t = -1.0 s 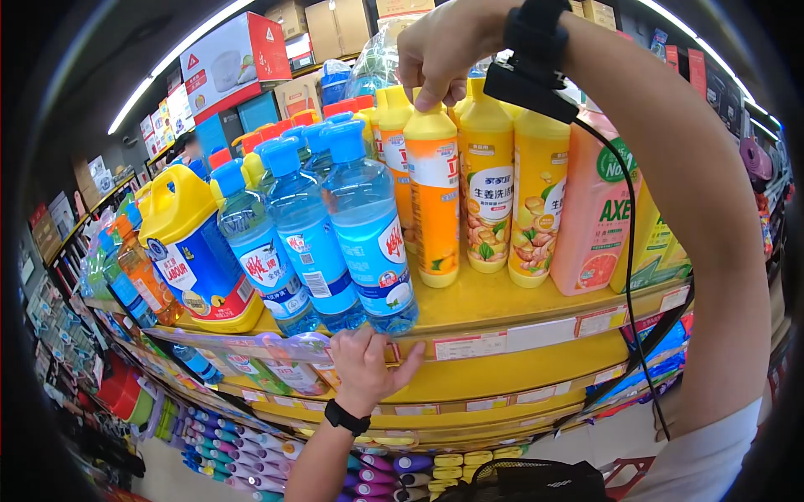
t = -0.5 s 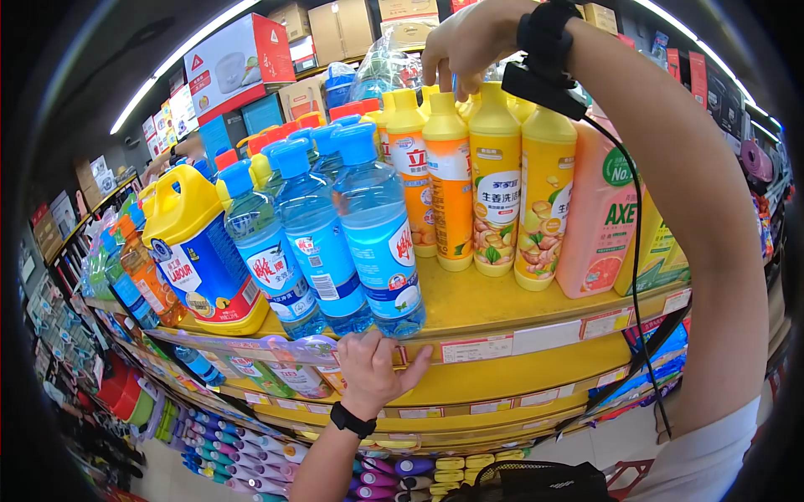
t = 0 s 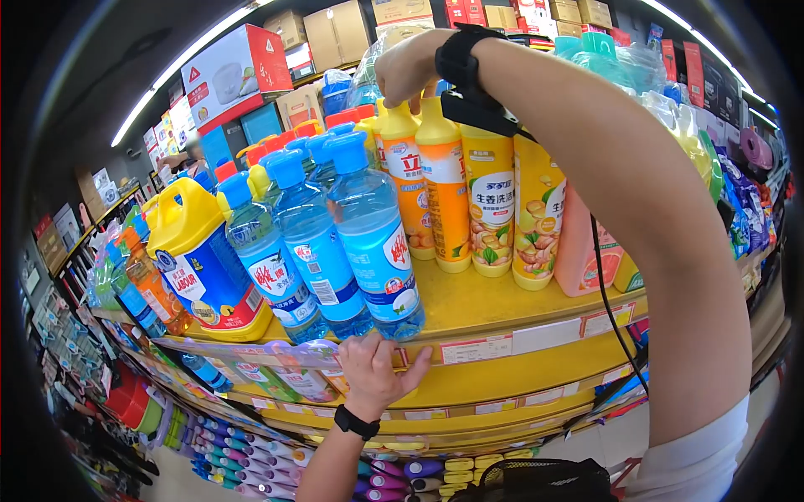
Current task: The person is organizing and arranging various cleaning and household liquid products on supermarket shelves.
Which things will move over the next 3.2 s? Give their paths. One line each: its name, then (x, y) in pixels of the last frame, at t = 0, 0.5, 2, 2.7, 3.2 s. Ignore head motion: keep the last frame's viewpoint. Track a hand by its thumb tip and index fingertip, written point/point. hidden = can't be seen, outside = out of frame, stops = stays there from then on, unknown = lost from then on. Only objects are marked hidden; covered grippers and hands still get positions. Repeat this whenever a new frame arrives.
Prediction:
orange dish soap bottle with yellow cap: (446, 186) (446, 186) (446, 186) (401, 206) (399, 209)
orange dish soap bottle with yellow cap: (408, 179) (408, 183) (429, 179) stops
right hand: (389, 101)/(397, 93) (373, 116)/(396, 101) (431, 117)/(444, 94) (399, 121)/(389, 105) (405, 111)/(397, 96)

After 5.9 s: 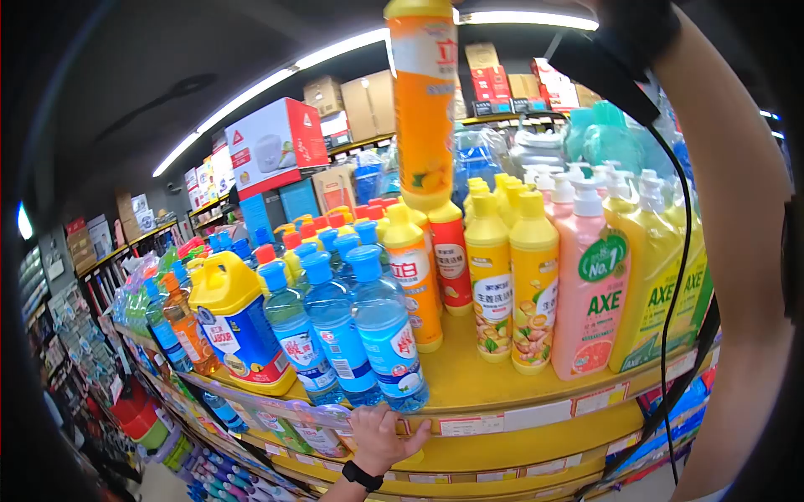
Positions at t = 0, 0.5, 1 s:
orange dish soap bottle with yellow cap: (425, 98) (432, 220) (454, 273)
right hand: outside (399, 131)/(423, 127) (443, 216)/(449, 204)

